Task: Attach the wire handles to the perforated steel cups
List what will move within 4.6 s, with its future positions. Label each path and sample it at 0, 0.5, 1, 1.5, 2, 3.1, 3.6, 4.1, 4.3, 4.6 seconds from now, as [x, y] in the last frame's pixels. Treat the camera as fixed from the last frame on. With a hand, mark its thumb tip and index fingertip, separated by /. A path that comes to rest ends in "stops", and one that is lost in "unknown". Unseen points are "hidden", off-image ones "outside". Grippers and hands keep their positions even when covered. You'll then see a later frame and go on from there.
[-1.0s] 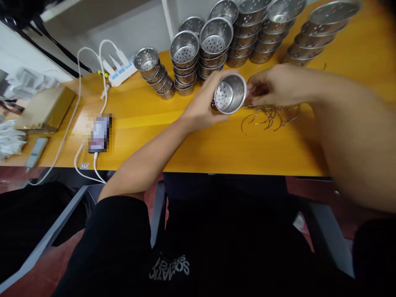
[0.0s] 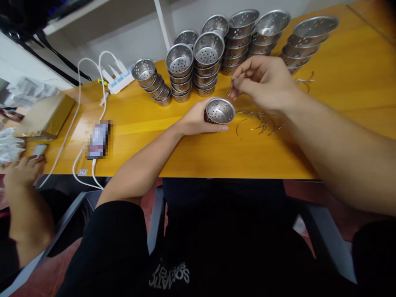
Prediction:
perforated steel cup: [220, 111] [217, 107] [215, 99] [217, 100] [216, 100] [214, 100] [213, 101] [210, 98] [210, 97] [207, 95]
curved wire handle: [233, 91] [235, 88] [234, 72] [227, 80] [222, 91] [217, 97] [217, 99] [218, 92] [218, 93] [212, 93]
left hand: [229, 133]/[227, 106] [227, 126]/[222, 96] [222, 112]/[217, 81] [220, 111]/[217, 82] [218, 113]/[216, 86] [224, 114]/[218, 86] [222, 115]/[219, 87] [220, 110]/[214, 81] [220, 109]/[212, 83] [218, 108]/[210, 80]
right hand: [229, 83]/[229, 77] [232, 77]/[230, 76] [240, 80]/[240, 69] [234, 83]/[233, 76] [223, 91]/[226, 91] [233, 104]/[230, 92] [229, 105]/[227, 94] [227, 103]/[226, 85] [225, 100]/[221, 80] [222, 111]/[217, 94]

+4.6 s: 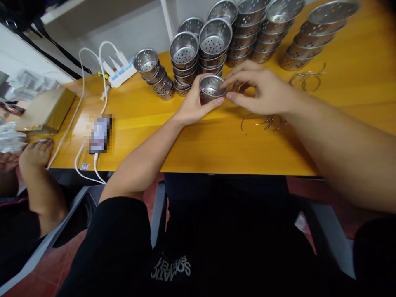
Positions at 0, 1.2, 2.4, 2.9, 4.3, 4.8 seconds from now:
perforated steel cup: [212, 88] [239, 72] [231, 77] [225, 75] hidden hidden
short stack of perforated steel cups: [215, 43] [215, 43] [215, 43] [215, 43] [214, 68] [207, 65]
perforated steel cup: [184, 50] [184, 50] [184, 50] [184, 50] [182, 74] [173, 64]
stack of perforated steel cups: [185, 79] [185, 79] [185, 79] [185, 79] [170, 83] [167, 82]
left hand: [223, 101]/[214, 72] [221, 106]/[217, 92] [216, 105]/[216, 94] [217, 105]/[218, 95] [215, 103]/[215, 94] [210, 85]/[206, 90]
right hand: [227, 105]/[222, 87] [243, 83]/[245, 72] [238, 88]/[241, 74] [233, 86]/[235, 74] [224, 84]/[223, 69] [217, 92]/[223, 54]

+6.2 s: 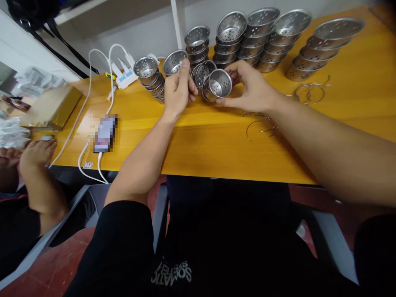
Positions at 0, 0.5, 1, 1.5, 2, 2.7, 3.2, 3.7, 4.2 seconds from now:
short stack of perforated steel cups: [217, 86] [215, 90] [212, 95] stops
perforated steel cup: [175, 63] [174, 62] [174, 62] [176, 59] [199, 51] [219, 82] stops
perforated steel cup: hidden hidden hidden hidden [176, 70] [177, 69] [174, 68] [180, 52] [187, 107]
stack of perforated steel cups: hidden hidden hidden [181, 79] [182, 86] [183, 86] [182, 88] [180, 85] [178, 83]
left hand: [186, 54]/[194, 90] [183, 54]/[192, 90] [161, 55]/[185, 89] [153, 64]/[181, 95] [153, 56]/[178, 91] [158, 52]/[179, 92] [149, 57]/[174, 89] [143, 58]/[172, 89] [142, 51]/[167, 87]
right hand: [220, 107]/[223, 73] [218, 106]/[222, 76] [215, 95]/[212, 60] [183, 80]/[175, 69] [201, 77]/[205, 63] [222, 100]/[214, 89] [194, 81]/[180, 50] [192, 59]/[191, 55] [187, 110]/[189, 113]

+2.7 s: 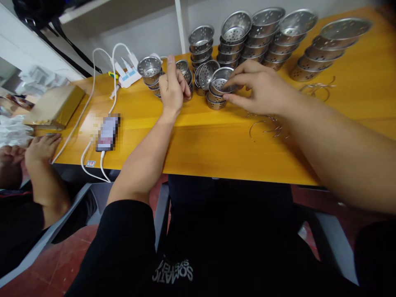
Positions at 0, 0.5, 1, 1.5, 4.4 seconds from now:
perforated steel cup: [182, 68] [179, 67] [185, 51] [190, 106] [196, 99]
stack of perforated steel cups: [187, 86] [186, 87] [183, 84] [182, 82] [177, 77]
tall stack of perforated steel cups: [202, 45] [202, 45] [202, 45] [202, 45] [281, 67]
left hand: [162, 51]/[182, 92] [153, 56]/[177, 88] [148, 57]/[175, 88] [147, 50]/[170, 87] [180, 58]/[188, 95]
right hand: [225, 99]/[218, 89] [198, 80]/[184, 49] [196, 58]/[195, 54] [189, 110]/[192, 112] [287, 47]/[295, 39]

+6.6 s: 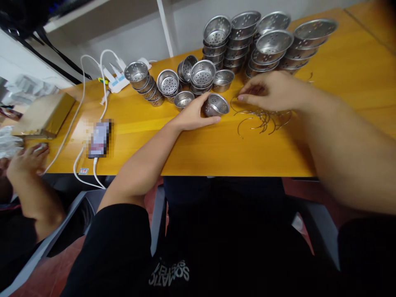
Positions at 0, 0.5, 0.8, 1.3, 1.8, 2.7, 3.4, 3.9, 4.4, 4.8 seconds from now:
perforated steel cup: [184, 100] [171, 103] stops
perforated steel cup: [216, 106] [206, 98] [208, 98] [204, 95] [208, 93] [213, 94] [214, 94] [217, 96] stops
curved wire handle: [244, 111] [241, 113] [241, 112] [235, 92] [224, 83] [223, 82] [223, 83] [223, 86] [221, 93] [220, 97]
left hand: [222, 122]/[219, 99] [215, 111]/[207, 93] [216, 111]/[208, 90] [215, 110]/[206, 85] [216, 107]/[209, 80] [216, 109]/[213, 77] [217, 110]/[213, 78] [225, 118]/[218, 75] [222, 110]/[220, 83] [224, 111]/[223, 77]
right hand: [242, 101]/[239, 93] [241, 116]/[239, 108] [241, 114]/[243, 111] [242, 90]/[235, 81] [227, 86]/[223, 86] [228, 90]/[227, 82] [226, 92]/[227, 83] [227, 90]/[226, 84] [225, 93]/[221, 93] [227, 102]/[225, 94]

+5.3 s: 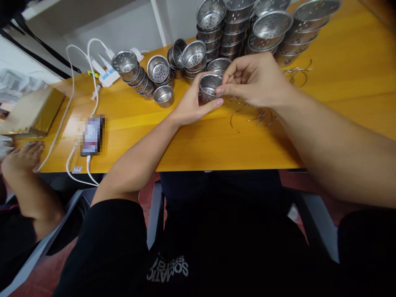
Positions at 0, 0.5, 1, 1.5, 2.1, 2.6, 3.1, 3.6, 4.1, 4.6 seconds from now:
perforated steel cup: [210, 87] [207, 85] [207, 83] [208, 85] [166, 73] [162, 85] [163, 89] stops
perforated steel cup: [272, 26] [272, 26] [272, 26] [272, 26] [272, 26] [272, 26] [272, 26] [272, 26] [274, 25] [221, 72]
left hand: [219, 106]/[217, 73] [215, 99]/[210, 64] [219, 95]/[212, 65] [220, 98]/[215, 67] [171, 85]/[171, 62] [169, 99]/[160, 79] [170, 102]/[162, 81] [218, 97]/[209, 101] [214, 98]/[207, 102] [216, 101]/[212, 63]
right hand: [221, 96]/[220, 84] [227, 83]/[217, 82] [223, 91]/[212, 76] [221, 108]/[215, 86] [225, 85]/[219, 68] [222, 87]/[215, 81] [224, 83]/[217, 79] [275, 36]/[275, 19] [256, 52]/[270, 39] [226, 91]/[223, 81]

